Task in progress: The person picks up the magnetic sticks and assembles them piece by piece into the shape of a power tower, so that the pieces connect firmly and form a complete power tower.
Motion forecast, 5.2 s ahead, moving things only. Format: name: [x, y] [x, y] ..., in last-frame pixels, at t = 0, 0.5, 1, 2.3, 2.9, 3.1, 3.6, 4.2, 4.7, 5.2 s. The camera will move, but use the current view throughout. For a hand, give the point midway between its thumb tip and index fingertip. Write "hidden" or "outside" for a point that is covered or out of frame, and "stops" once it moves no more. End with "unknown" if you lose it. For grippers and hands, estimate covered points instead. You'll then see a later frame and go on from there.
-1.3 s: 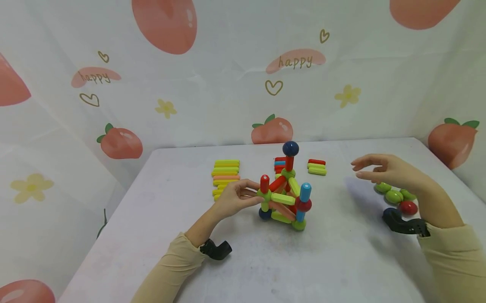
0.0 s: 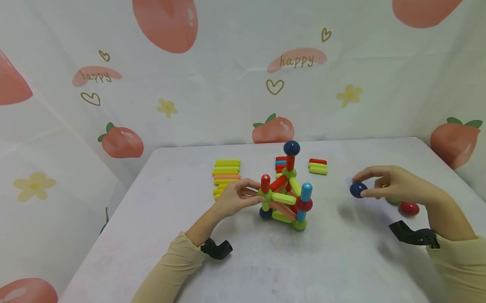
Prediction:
dark blue ball: [358, 190] [316, 177] [310, 177] [310, 177] [310, 177] [310, 177] [319, 175] [321, 174] stops
green ball: [383, 187] [383, 187] [383, 187] [383, 187] [375, 182] [362, 168] [313, 154] [278, 177] stops
right hand: [358, 190] [319, 176] [321, 167] [382, 181] [371, 180] [360, 166] [316, 155] [277, 184] [301, 171] [320, 175]

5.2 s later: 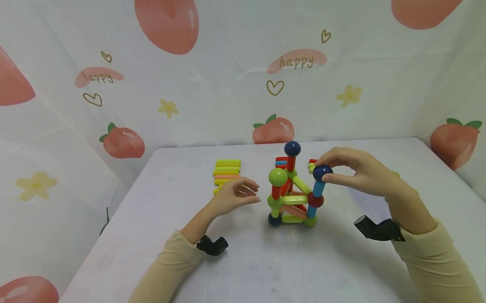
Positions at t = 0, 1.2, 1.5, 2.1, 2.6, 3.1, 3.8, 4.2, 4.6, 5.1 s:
long yellow stick: hidden [255, 176] [268, 168] [278, 163] [284, 165] stops
long yellow stick: [216, 192] [216, 192] [216, 192] [216, 192] [216, 192] [216, 192] [216, 192] [234, 194] [241, 175] [259, 156]
left hand: [256, 197] [251, 169] [262, 159] [273, 163] [281, 166] [269, 169] [237, 194] [238, 196] [243, 168] [248, 147]

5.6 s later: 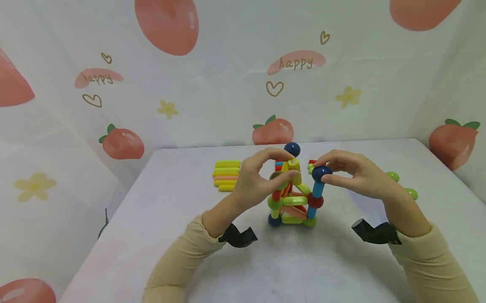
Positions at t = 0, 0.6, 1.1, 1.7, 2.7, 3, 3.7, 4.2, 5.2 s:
long yellow stick: [295, 172] [304, 183] [302, 188] [298, 189] stops
long yellow stick: [227, 189] [227, 189] [227, 189] [227, 189] [227, 189] [227, 189] [239, 188] [242, 187] [289, 151]
left hand: [292, 168] [303, 175] [298, 182] [291, 185] [287, 179] [254, 161] [239, 189] [243, 189] [281, 148]

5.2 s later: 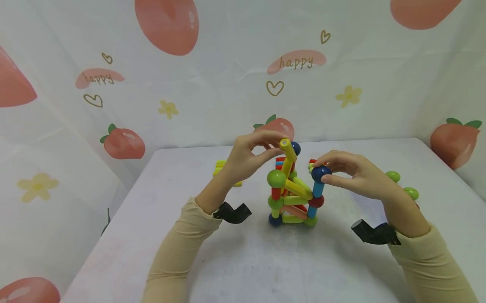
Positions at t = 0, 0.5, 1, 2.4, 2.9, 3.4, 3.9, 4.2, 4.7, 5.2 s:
magnetic stick tower: [294, 193] [294, 193] [294, 192] [294, 193] [294, 192] [295, 192] [295, 192] [288, 190] [269, 193] [268, 192]
dark blue ball: [321, 174] [321, 174] [321, 175] [318, 176] [318, 175] [320, 174] [320, 174] [312, 177] [283, 184] [280, 183]
green ball: [276, 178] [276, 178] [276, 178] [276, 178] [276, 178] [276, 178] [276, 178] [267, 177] [244, 169] [243, 168]
long yellow stick: [287, 167] [287, 167] [287, 167] [287, 167] [287, 167] [287, 167] [287, 167] [283, 168] [268, 170] [268, 169]
long yellow stick: [297, 189] [297, 189] [297, 189] [297, 189] [297, 189] [297, 189] [297, 189] [290, 190] [262, 187] [261, 186]
long yellow stick: [289, 151] [299, 165] [299, 170] [299, 175] [300, 175] [300, 175] [300, 175] [296, 175] hidden hidden
left hand: [281, 147] [298, 160] [300, 168] [302, 177] [274, 160] [270, 189] [276, 197] [268, 195] [249, 187] [248, 186]

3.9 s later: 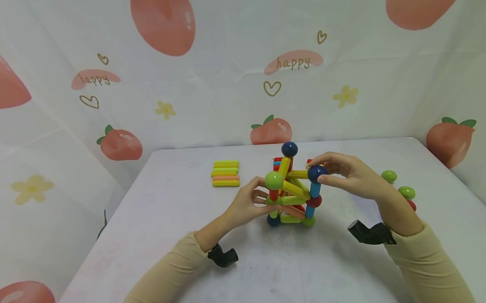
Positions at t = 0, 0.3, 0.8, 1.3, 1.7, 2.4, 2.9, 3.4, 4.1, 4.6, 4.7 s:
magnetic stick tower: [292, 192] [286, 191] [267, 193] [266, 193] [266, 192] [278, 194] [278, 194] [278, 194] [278, 194] [265, 193] [261, 192]
dark blue ball: [317, 174] [309, 177] [281, 184] [278, 183] [278, 183] [289, 186] [290, 186] [290, 186] [291, 186] [277, 186] [273, 185]
green ball: [273, 181] [264, 177] [242, 170] [241, 168] [242, 167] [256, 165] [256, 165] [256, 165] [259, 163] [243, 166] [238, 166]
long yellow stick: [284, 167] [280, 168] [265, 171] [265, 169] [266, 169] [282, 169] [281, 170] [281, 170] [282, 170] [265, 171] [261, 171]
long yellow stick: [295, 190] [287, 191] [260, 187] [259, 187] [259, 187] [271, 185] [271, 185] [271, 185] [272, 184] [259, 186] [255, 186]
long yellow stick: [298, 175] [293, 175] hidden hidden hidden [285, 177] [285, 177] [285, 176] [285, 177] hidden hidden
short light green stick: [310, 171] [310, 171] [310, 171] [316, 171] [313, 161] [285, 139] [279, 152] [279, 157] [280, 159] [262, 160] [258, 160]
left hand: [274, 198] [266, 195] [247, 188] [245, 187] [248, 186] [260, 185] [261, 184] [255, 169] [263, 183] [248, 186] [244, 186]
right hand: [313, 174] [315, 169] [317, 167] [317, 173] [314, 164] [287, 142] [280, 154] [279, 157] [285, 150] [293, 159] [291, 167]

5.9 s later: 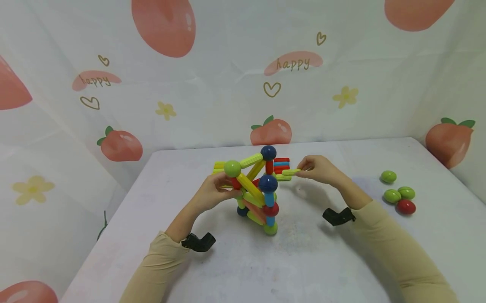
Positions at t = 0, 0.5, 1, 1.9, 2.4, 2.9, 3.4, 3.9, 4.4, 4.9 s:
magnetic stick tower: [256, 192] [260, 192] [260, 192] [261, 192] [260, 192] [249, 190] [247, 189] [247, 189] [254, 186] [264, 183]
dark blue ball: [268, 183] [277, 183] [278, 183] [277, 183] [278, 183] [263, 180] [260, 179] [260, 179] [271, 175] [286, 167]
green ball: [232, 168] [237, 173] [237, 173] [237, 174] [238, 173] [225, 171] [221, 170] [222, 170] [230, 171] [242, 170]
long yellow stick: [257, 170] [258, 172] [258, 172] [258, 171] [258, 171] [247, 169] [243, 169] [243, 169] [249, 167] hidden
long yellow stick: [250, 187] [257, 189] [256, 189] [257, 190] [257, 189] [244, 187] [242, 186] [242, 186] [250, 184] [263, 182]
short light green stick: [251, 161] [254, 163] [254, 163] [254, 163] [254, 162] [241, 160] [238, 160] [238, 159] [244, 158] [252, 155]
short light green stick: [291, 173] [291, 160] [284, 164] [276, 165] [273, 165] [259, 164] [256, 163] [256, 163] [263, 160] [270, 153]
short light green stick: [283, 178] [283, 178] [283, 178] [283, 178] [283, 178] [283, 178] [283, 177] [284, 178] [287, 148] [267, 161]
right hand: [296, 174] [297, 163] [291, 169] [277, 174] [274, 178] [287, 170] [286, 178] [288, 181] [291, 154] [273, 166]

